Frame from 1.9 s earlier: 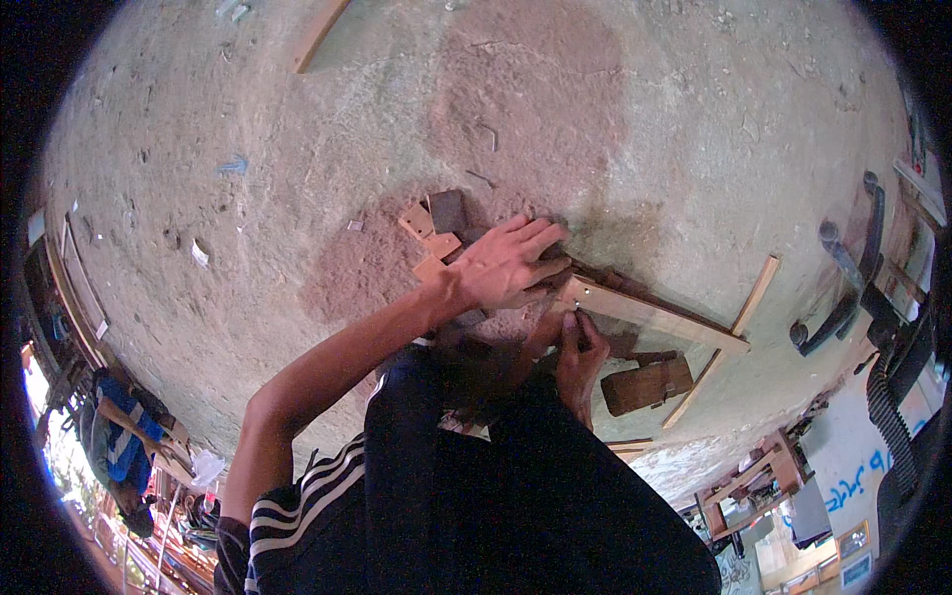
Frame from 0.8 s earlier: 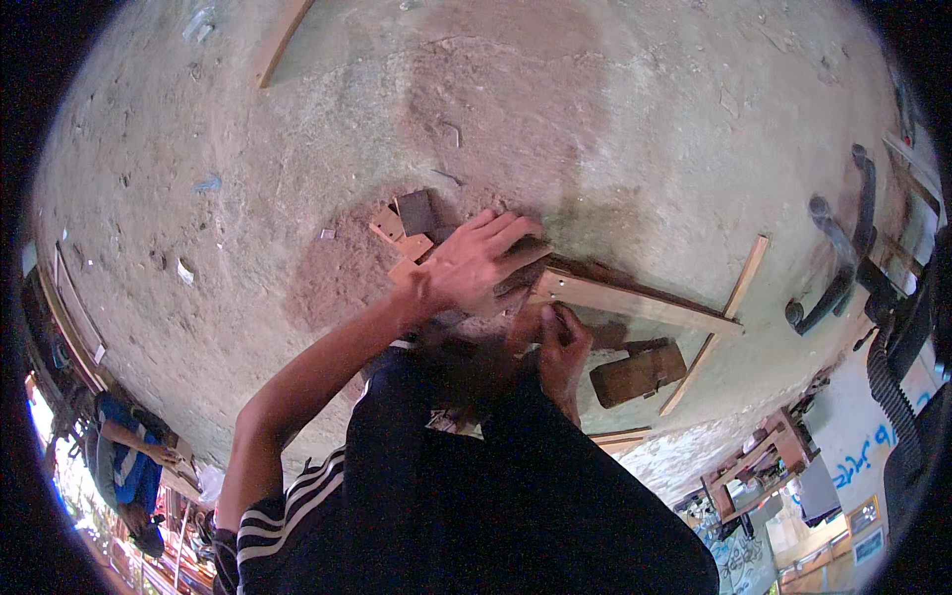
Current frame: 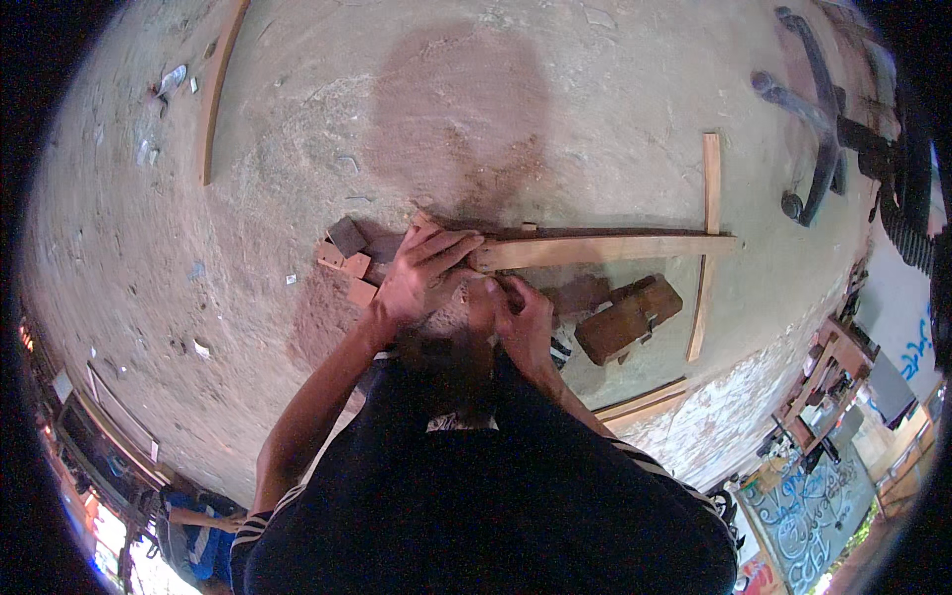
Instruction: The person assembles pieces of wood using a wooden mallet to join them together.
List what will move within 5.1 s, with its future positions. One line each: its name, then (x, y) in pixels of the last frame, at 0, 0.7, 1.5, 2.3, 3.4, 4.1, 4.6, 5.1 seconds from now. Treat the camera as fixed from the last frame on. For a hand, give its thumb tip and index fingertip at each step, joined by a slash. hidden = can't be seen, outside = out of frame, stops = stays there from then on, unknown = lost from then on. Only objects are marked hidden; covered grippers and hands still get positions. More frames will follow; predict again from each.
wooden mallet: (628, 318) (628, 318) (643, 329) (598, 293) (579, 300) hidden hidden hidden
L-shaped wooden frame: (565, 251) (573, 250) (565, 253) (548, 245) (605, 251) (583, 251) (595, 250) (595, 251)
right hand: (492, 288)/(497, 283) (647, 375)/(674, 362) (631, 352)/(639, 344) (594, 320)/(582, 319) (562, 354)/(564, 336) unknown

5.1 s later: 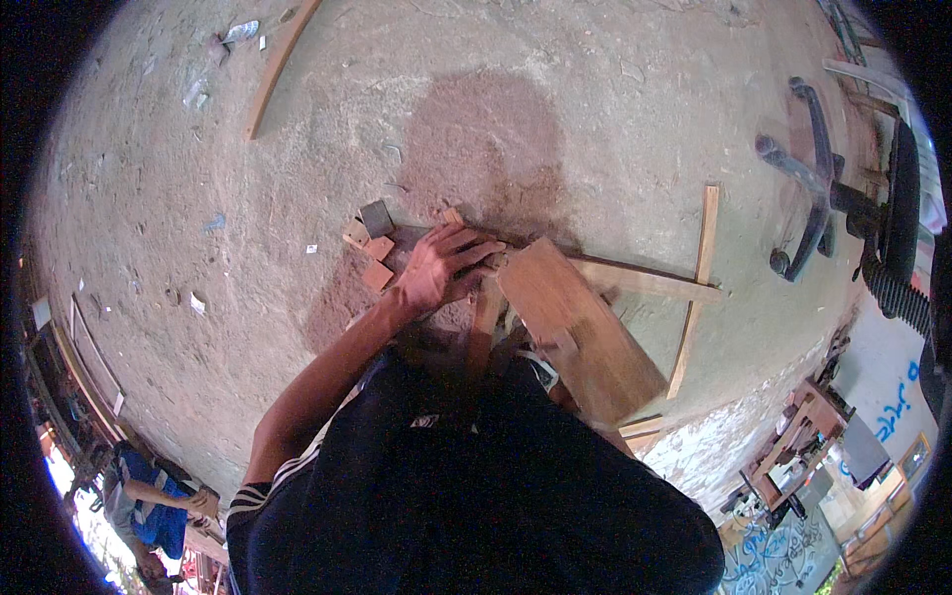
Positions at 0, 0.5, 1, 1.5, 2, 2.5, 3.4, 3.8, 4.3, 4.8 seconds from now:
L-shaped wooden frame: (598, 274) (510, 262) (518, 263) (521, 263) (517, 262) (519, 262) (624, 279) (592, 273) (577, 271) (527, 263)

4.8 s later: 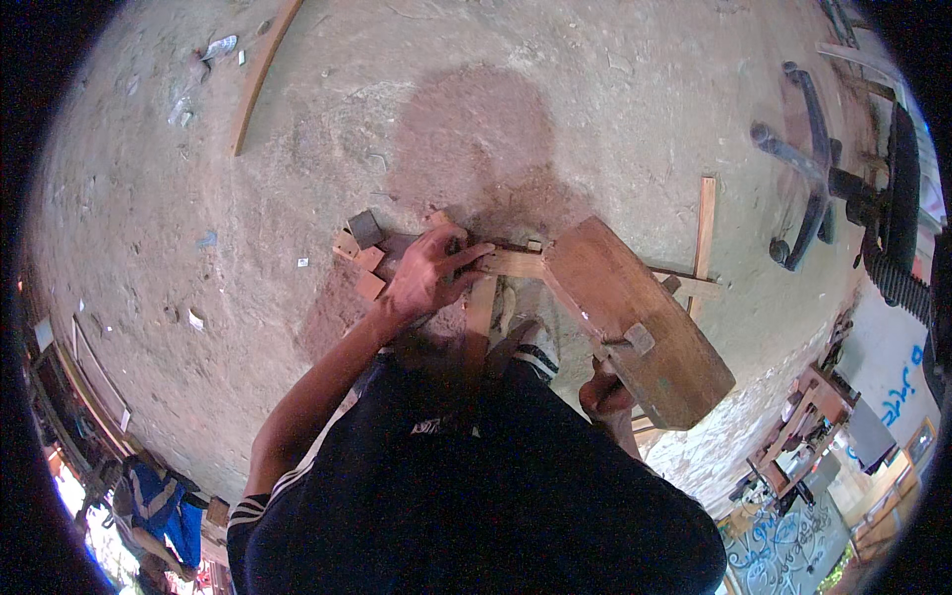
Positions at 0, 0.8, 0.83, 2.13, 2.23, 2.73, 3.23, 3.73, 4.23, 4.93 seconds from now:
wooden mallet: hidden hidden hidden (637, 310) (632, 307) (590, 303) (607, 302) (591, 313) (579, 320) (555, 322)
L-shaped wooden frame: (521, 265) (527, 297) (527, 298) (535, 298) (536, 295) (493, 274) (505, 271) (499, 264) (501, 265) (495, 292)
left hand: (473, 280)/(486, 245) (486, 308)/(486, 264) (488, 310)/(488, 268) (485, 288)/(499, 279) (477, 279)/(511, 278) (475, 263)/(502, 268) (469, 248)/(501, 260) (486, 281)/(485, 245) (473, 279)/(484, 246) (478, 275)/(488, 249)

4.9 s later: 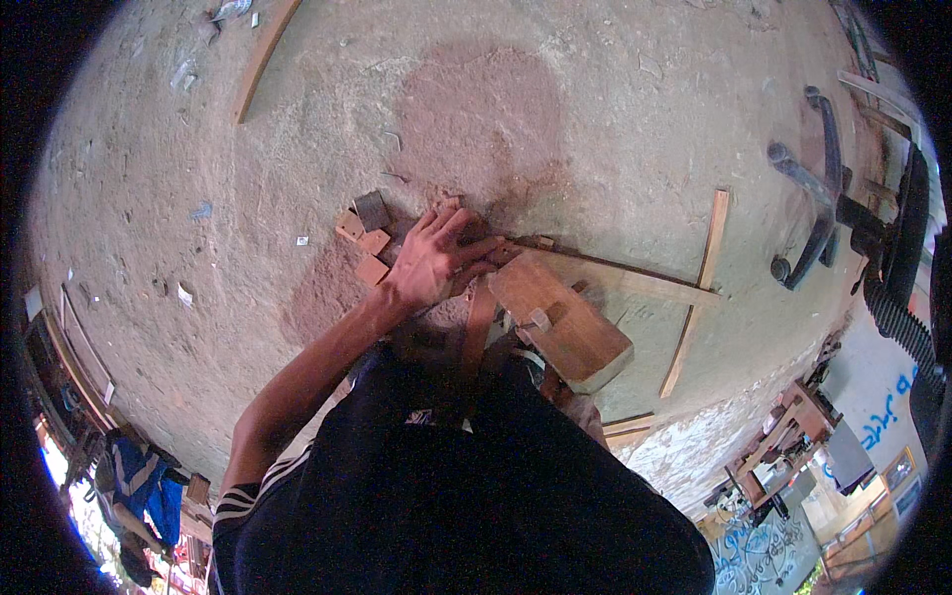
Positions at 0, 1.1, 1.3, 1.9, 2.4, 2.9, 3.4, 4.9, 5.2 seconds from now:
wooden mallet: (558, 320) (563, 265) (534, 269) (481, 308) (451, 293) (563, 258) (571, 283) (575, 293) (570, 292)
left hand: (486, 267)/(498, 241) (492, 264)/(508, 235) (494, 262)/(505, 233) (481, 256)/(489, 235) (467, 255)/(485, 221) (483, 347)/(514, 318) (495, 348)/(534, 319) stops
right hand: (546, 330)/(553, 317) (595, 323)/(582, 298) (580, 317)/(556, 284) (540, 357)/(515, 319) (516, 344)/(497, 305) (573, 318)/(568, 302) (564, 325)/(576, 309) (563, 334)/(576, 321) (565, 334)/(570, 322)

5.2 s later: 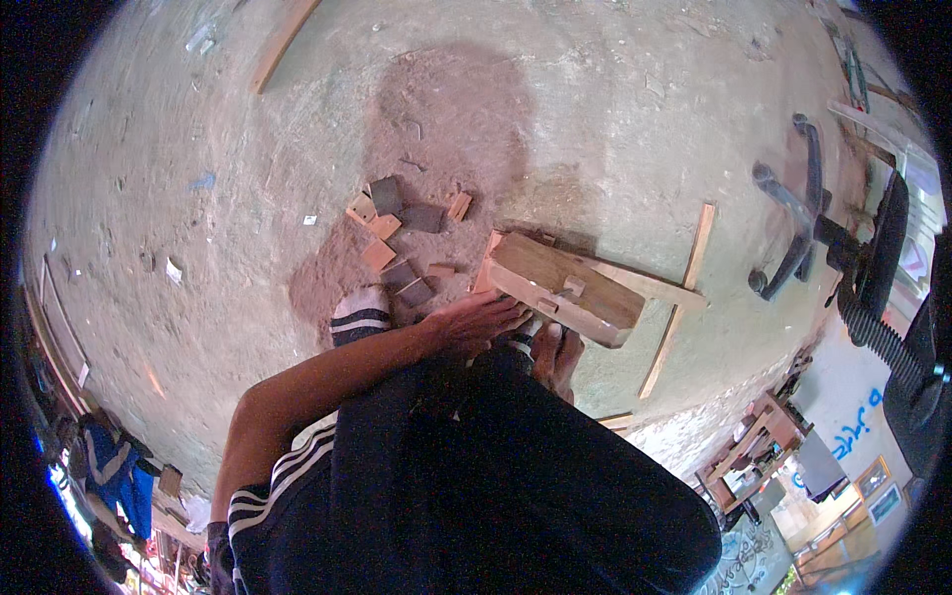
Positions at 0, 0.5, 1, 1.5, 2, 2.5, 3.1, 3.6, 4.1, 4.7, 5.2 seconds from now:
wooden mallet: (565, 289) (601, 302) (568, 290) (607, 293) (570, 289) (576, 289) (597, 297) (583, 308) (578, 293) (608, 301) (581, 291)

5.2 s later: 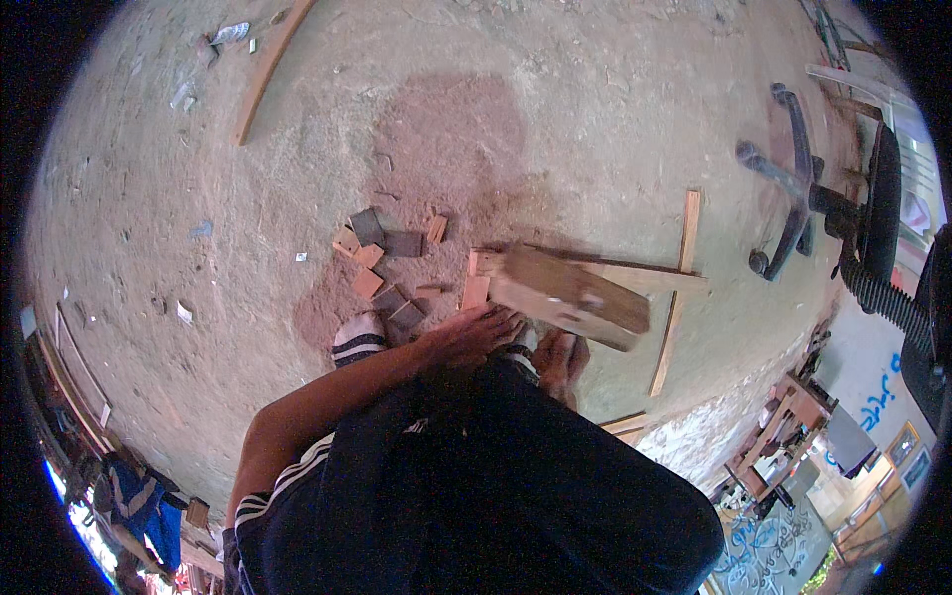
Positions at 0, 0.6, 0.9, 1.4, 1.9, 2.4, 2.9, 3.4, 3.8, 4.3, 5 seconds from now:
wooden mallet: (571, 296) (552, 293) (549, 294) (600, 290) (526, 301) (536, 338) (611, 295) (585, 289) (586, 292) stops
left hand: (484, 354)/(517, 327) (480, 354)/(511, 328) (478, 357)/(510, 328) (490, 352)/(516, 328) (427, 288)/(414, 246) (426, 298)/(416, 265) (472, 353)/(492, 328) (473, 323)/(466, 286) (481, 280)/(466, 257) (482, 276)/(471, 269) (486, 280)/(479, 267)
right hand: (563, 335)/(555, 334) (562, 332)/(558, 317) (573, 320)/(569, 313) (577, 329)/(564, 330) (520, 351)/(521, 339) (515, 358)/(517, 343) (607, 329)/(587, 333) (584, 320)/(565, 330) (584, 323)/(567, 333) stops

